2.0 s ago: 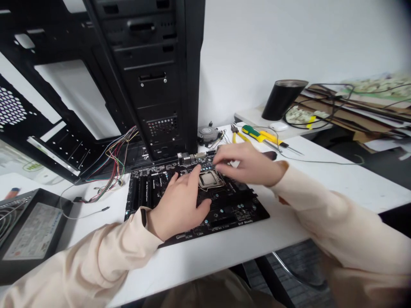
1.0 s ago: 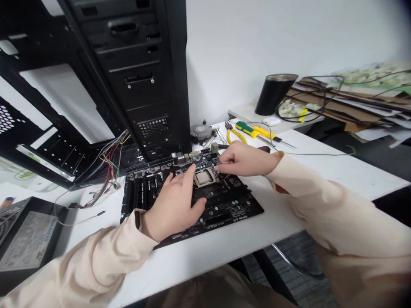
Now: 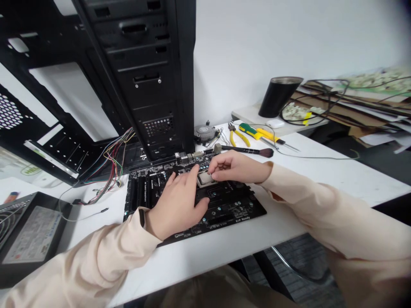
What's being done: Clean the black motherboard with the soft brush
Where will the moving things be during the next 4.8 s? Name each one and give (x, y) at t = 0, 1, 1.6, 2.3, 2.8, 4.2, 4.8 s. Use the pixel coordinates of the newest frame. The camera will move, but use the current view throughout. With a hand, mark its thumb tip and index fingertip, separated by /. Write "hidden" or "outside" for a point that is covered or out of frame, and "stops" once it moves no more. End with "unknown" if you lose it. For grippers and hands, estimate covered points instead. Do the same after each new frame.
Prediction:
left hand: (203, 198)/(199, 166) (203, 195)/(207, 185) (202, 195)/(204, 189) (190, 193)/(197, 167) (196, 180)/(197, 166) (195, 185)/(196, 168) (191, 195)/(196, 168)
right hand: (210, 179)/(211, 177) (204, 185)/(210, 184) (204, 186)/(207, 182) (204, 204)/(212, 197) (206, 229)/(208, 201) (202, 193)/(208, 187) (207, 193)/(194, 181)

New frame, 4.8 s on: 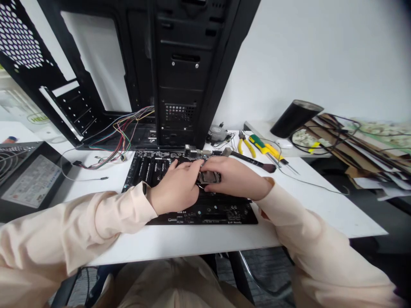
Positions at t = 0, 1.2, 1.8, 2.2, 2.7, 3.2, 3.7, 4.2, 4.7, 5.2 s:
black-handled soft brush: (253, 162) (253, 162) (253, 162) (253, 162) (253, 159) (252, 156) (254, 134) (260, 145) (256, 152) (259, 152)
left hand: (191, 185)/(202, 161) (193, 184)/(203, 162) (194, 184)/(204, 163) (194, 184)/(203, 162) (195, 183)/(203, 161) (196, 183)/(205, 162) (198, 183)/(204, 161) stops
right hand: (206, 187)/(197, 173) (211, 188)/(202, 174) (209, 190)/(197, 176) (208, 191)/(196, 175) (231, 149)/(228, 148) (252, 158)/(244, 155) (253, 133)/(246, 137) (244, 147)/(248, 150) (245, 155)/(249, 157) (248, 152)/(253, 154)

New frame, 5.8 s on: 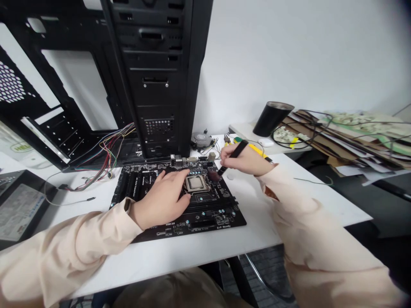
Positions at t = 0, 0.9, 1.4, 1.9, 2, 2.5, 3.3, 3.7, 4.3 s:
black-handled soft brush: (229, 160) (238, 164) (232, 165) (248, 157) (249, 163) (246, 186) (242, 187) (248, 188) (247, 189)
left hand: (186, 194)/(190, 172) (189, 192)/(190, 170) (188, 187)/(191, 172) (177, 182)/(184, 174) (170, 190)/(179, 182) (164, 201)/(180, 187) (168, 202)/(178, 189) (164, 203)/(179, 192) (169, 209)/(180, 192)
right hand: (225, 159)/(230, 161) (228, 167)/(236, 168) (223, 169)/(230, 172) (232, 157)/(241, 163) (230, 165)/(235, 170) (231, 194)/(235, 193) (227, 196)/(230, 194) (232, 198)/(240, 197) (236, 201)/(245, 202)

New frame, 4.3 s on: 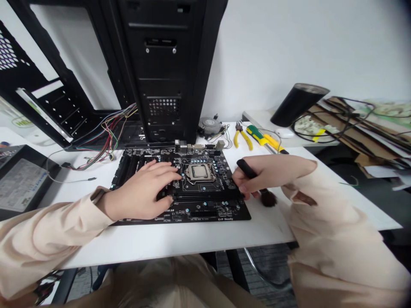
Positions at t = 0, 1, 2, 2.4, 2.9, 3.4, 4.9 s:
black-handled soft brush: (256, 181) (257, 180) (253, 178) (250, 178) stops
left hand: (168, 195)/(181, 178) (168, 195)/(180, 181) (170, 191)/(181, 184) (176, 198)/(178, 194) (177, 197)/(179, 194) (177, 197)/(178, 195) (164, 196)/(168, 197)
right hand: (242, 193)/(252, 195) (238, 193)/(250, 192) (234, 189)/(233, 190) (238, 196)/(238, 192) (237, 197)/(238, 194) (237, 198)/(241, 194) (229, 184)/(233, 186)

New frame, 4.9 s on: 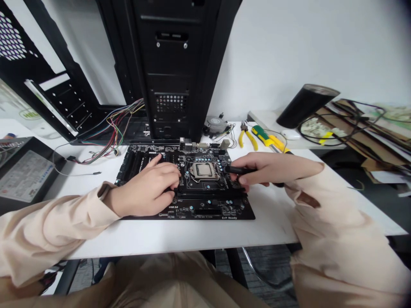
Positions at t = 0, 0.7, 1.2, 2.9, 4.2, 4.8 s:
black-handled soft brush: (256, 175) (254, 177) (253, 173) (158, 188) (135, 196) (143, 207)
left hand: (168, 192)/(173, 194) (172, 188)/(174, 191) (179, 185)/(179, 191) (155, 256)/(170, 238) (157, 246)/(168, 235) (155, 243)/(163, 235)
right hand: (235, 183)/(238, 185) (232, 182)/(236, 187) (230, 176)/(227, 178) (109, 176)/(118, 181) (122, 193)/(128, 199) (128, 200)/(133, 210)

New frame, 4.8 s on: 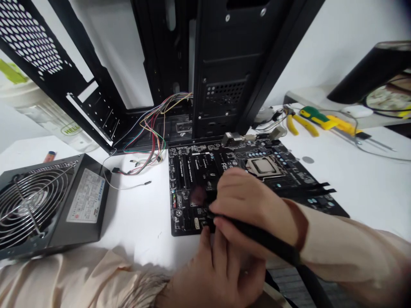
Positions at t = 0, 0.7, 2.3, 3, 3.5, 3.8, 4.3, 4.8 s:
black-handled soft brush: (243, 227) (283, 235) outside outside outside outside (399, 209) outside
left hand: (249, 264)/(253, 253) (248, 262)/(256, 250) (241, 265)/(257, 256) (234, 264)/(258, 255) (237, 265)/(260, 253) stops
right hand: (221, 219)/(224, 230) (248, 222)/(266, 239) outside/(409, 258) (378, 219)/(374, 236) (379, 193)/outside outside (354, 196)/(397, 228) outside

